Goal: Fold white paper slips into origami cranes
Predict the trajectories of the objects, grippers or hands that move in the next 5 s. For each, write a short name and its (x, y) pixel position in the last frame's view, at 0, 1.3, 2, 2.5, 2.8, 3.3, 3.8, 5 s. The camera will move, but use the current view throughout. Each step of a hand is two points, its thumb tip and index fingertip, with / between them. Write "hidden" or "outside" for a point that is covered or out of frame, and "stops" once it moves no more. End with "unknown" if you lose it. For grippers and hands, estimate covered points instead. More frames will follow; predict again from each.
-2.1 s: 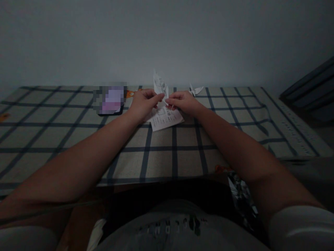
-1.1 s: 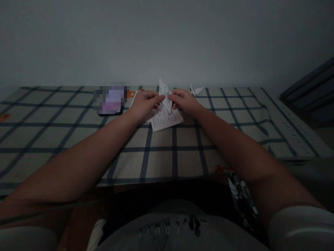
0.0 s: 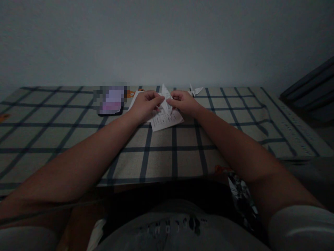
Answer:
partly folded white paper slip: (166, 100) (165, 94) (164, 91) (161, 95) (160, 99) (162, 98) stops
right hand: (165, 102)/(170, 103) (163, 94)/(171, 98) (164, 100)/(164, 99) (168, 97)/(165, 95) (167, 104)/(161, 102) (170, 103)/(165, 101) (167, 105)/(165, 102) (167, 98)/(169, 93)

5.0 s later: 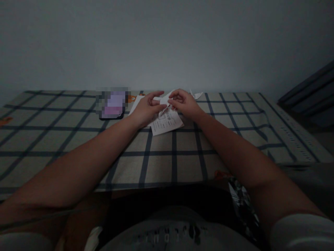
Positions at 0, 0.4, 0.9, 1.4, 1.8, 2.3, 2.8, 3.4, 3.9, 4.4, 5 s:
left hand: (167, 107)/(165, 93) (166, 106)/(163, 93) (168, 105)/(165, 103) (168, 107)/(165, 107) (168, 108)/(164, 109) (168, 104)/(165, 106) (167, 105)/(165, 106) (167, 102)/(164, 104) (167, 103)/(165, 104) (167, 101)/(163, 103) (165, 99)/(162, 102)
right hand: (167, 102)/(169, 98) (167, 102)/(169, 104) (167, 102)/(170, 105) (167, 104)/(170, 108) (167, 102)/(170, 106) (166, 103)/(169, 106) (166, 105)/(169, 109) (166, 105)/(170, 110) stops

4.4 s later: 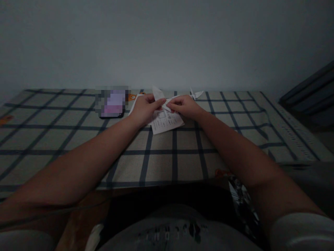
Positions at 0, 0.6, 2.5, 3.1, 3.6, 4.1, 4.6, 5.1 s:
left hand: (167, 99)/(163, 102) (165, 97)/(162, 100) (163, 94)/(158, 102) (166, 100)/(162, 102) (165, 100)/(163, 100) (165, 101)/(164, 99) (168, 106)/(166, 102) (165, 103)/(162, 88)
right hand: (166, 105)/(171, 111) (167, 106)/(169, 111) (166, 104)/(170, 108) (164, 110)/(165, 106) (166, 108)/(166, 105) (168, 104)/(167, 105) (168, 102)/(169, 104) (165, 102)/(171, 99)

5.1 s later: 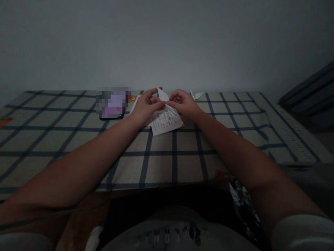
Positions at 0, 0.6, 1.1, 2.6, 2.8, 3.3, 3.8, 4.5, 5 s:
partly folded white paper slip: (165, 99) (166, 100) (166, 100) (168, 104) (168, 104) (170, 100) (170, 101) (172, 98) (173, 98)
left hand: (165, 104)/(162, 90) (166, 104)/(163, 91) (166, 104)/(163, 90) (168, 103)/(163, 106) (168, 103)/(163, 107) (171, 105)/(167, 109) (171, 108)/(168, 109) stops
right hand: (165, 103)/(171, 100) (166, 102)/(170, 103) (166, 101)/(170, 103) (167, 106)/(170, 108) (167, 106)/(169, 109) (169, 103)/(171, 105) (170, 101)/(173, 104) (170, 98)/(174, 102) (171, 97)/(175, 100)

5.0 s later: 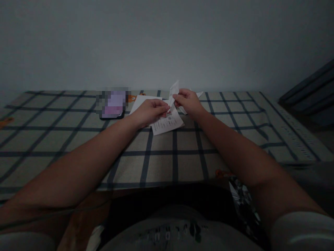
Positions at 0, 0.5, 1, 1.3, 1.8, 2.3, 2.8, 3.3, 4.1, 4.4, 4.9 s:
partly folded white paper slip: (173, 98) (168, 101) (166, 100) (165, 100) (166, 100) (164, 100) (163, 100) stops
left hand: (172, 109)/(168, 111) (169, 103)/(164, 105) (169, 104)/(163, 106) (168, 102)/(163, 104) (168, 105)/(164, 105) (168, 106)/(163, 106) (168, 105)/(163, 105) (167, 104)/(162, 106) stops
right hand: (171, 96)/(175, 100) (166, 103)/(172, 105) (167, 101)/(171, 104) (166, 101)/(169, 102) (167, 102)/(170, 102) (168, 103)/(168, 103) (168, 103)/(168, 102) (170, 103)/(171, 104) (168, 102)/(166, 100) (167, 102)/(164, 102) (167, 104)/(164, 104)

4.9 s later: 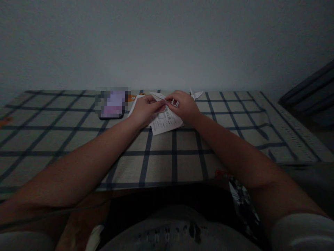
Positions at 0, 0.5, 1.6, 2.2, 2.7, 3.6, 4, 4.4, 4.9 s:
partly folded white paper slip: (161, 98) (162, 98) (163, 98) (164, 98) (164, 97) (168, 99) (167, 99) (167, 99) (165, 102)
left hand: (165, 103)/(162, 103) (164, 103)/(161, 104) (169, 103)/(167, 101) (168, 101)/(166, 100) (168, 102)/(166, 100) (168, 102)/(165, 101) (167, 103)/(164, 101) (166, 103)/(162, 95) (165, 99)/(161, 101)
right hand: (167, 104)/(164, 104) (166, 104)/(165, 106) (166, 102)/(166, 102) (165, 102)/(165, 100) (165, 102)/(164, 101) (166, 101)/(169, 101) (165, 102)/(169, 104) (163, 101)/(171, 103) (166, 104)/(165, 95)

